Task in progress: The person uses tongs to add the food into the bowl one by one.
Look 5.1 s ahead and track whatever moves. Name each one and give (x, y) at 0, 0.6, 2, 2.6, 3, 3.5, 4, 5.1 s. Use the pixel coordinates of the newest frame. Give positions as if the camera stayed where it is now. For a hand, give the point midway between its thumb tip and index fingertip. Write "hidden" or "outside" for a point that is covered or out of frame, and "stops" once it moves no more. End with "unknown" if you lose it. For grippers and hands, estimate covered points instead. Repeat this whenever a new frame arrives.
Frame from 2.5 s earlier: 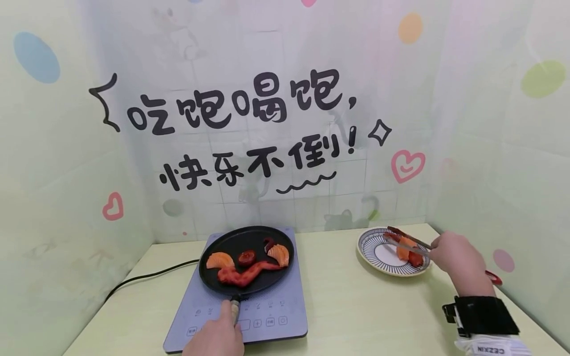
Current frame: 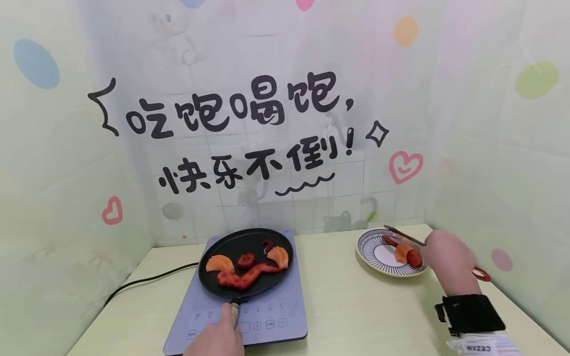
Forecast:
metal tongs with red handles: (419, 244) (404, 248) (407, 233) (366, 224) (329, 230) (279, 250) (275, 256) (271, 256)
small reddish-brown chicken drumstick: (390, 240) (391, 240) (390, 217) (338, 203) (301, 211) (252, 232) (250, 242) (252, 246)
right hand: (420, 256) (397, 255) (408, 249) (367, 239) (328, 239) (283, 258) (278, 269) (274, 267)

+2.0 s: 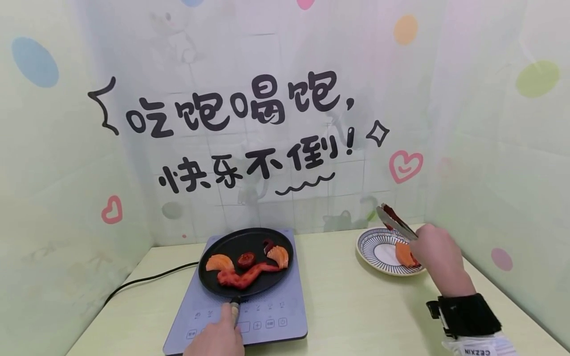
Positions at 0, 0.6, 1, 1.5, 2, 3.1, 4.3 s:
metal tongs with red handles: (408, 232) (367, 223) (329, 229) (279, 249) (276, 255) (271, 256) (322, 245)
small reddish-brown chicken drumstick: (390, 217) (338, 202) (301, 211) (253, 232) (251, 242) (253, 246) (253, 246)
right hand: (408, 249) (368, 238) (328, 239) (283, 257) (279, 269) (274, 267) (322, 251)

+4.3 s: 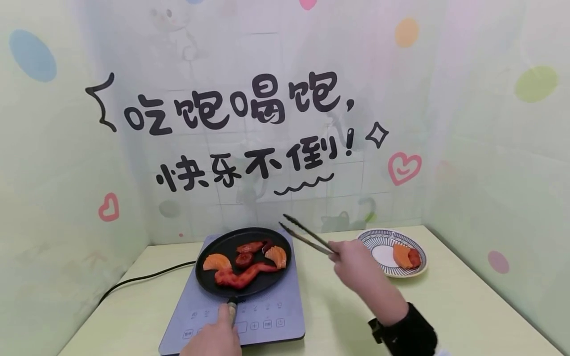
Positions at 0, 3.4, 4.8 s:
metal tongs with red handles: (321, 245) (416, 254) (411, 259)
orange salmon slice: (402, 255) (378, 249) (380, 253)
right hand: (320, 252) (417, 264) (420, 264)

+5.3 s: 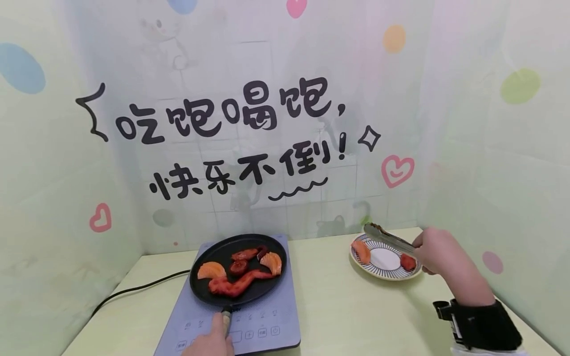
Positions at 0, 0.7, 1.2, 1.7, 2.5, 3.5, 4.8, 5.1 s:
metal tongs with red handles: (405, 247) (399, 256) (401, 263) (398, 260) (397, 249) (283, 251) (269, 256) (272, 255)
orange salmon slice: (362, 251) (372, 248) (373, 247) (377, 246) (369, 232) (253, 228) (242, 242) (247, 242)
right hand: (413, 258) (402, 264) (405, 269) (399, 270) (394, 261) (286, 264) (270, 267) (272, 266)

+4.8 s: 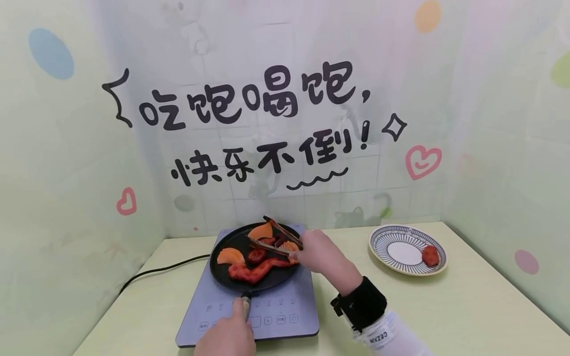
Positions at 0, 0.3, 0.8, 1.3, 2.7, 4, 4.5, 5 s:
metal tongs with red handles: (288, 246) (291, 245) (288, 238) (307, 236) (369, 227) hidden hidden (451, 261)
round red meat piece: (430, 256) (430, 256) (430, 256) (430, 256) hidden hidden hidden (412, 249)
right hand: (289, 257) (291, 256) (286, 251) (310, 247) (368, 240) unknown

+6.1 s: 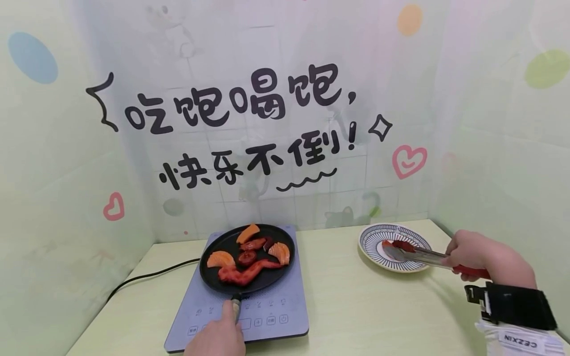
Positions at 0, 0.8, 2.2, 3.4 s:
metal tongs with red handles: (431, 257) (435, 255) (385, 210) (274, 235)
round red meat piece: (393, 247) (402, 251) (344, 193) (241, 220)
right hand: (435, 265) (439, 260) (387, 224) (276, 248)

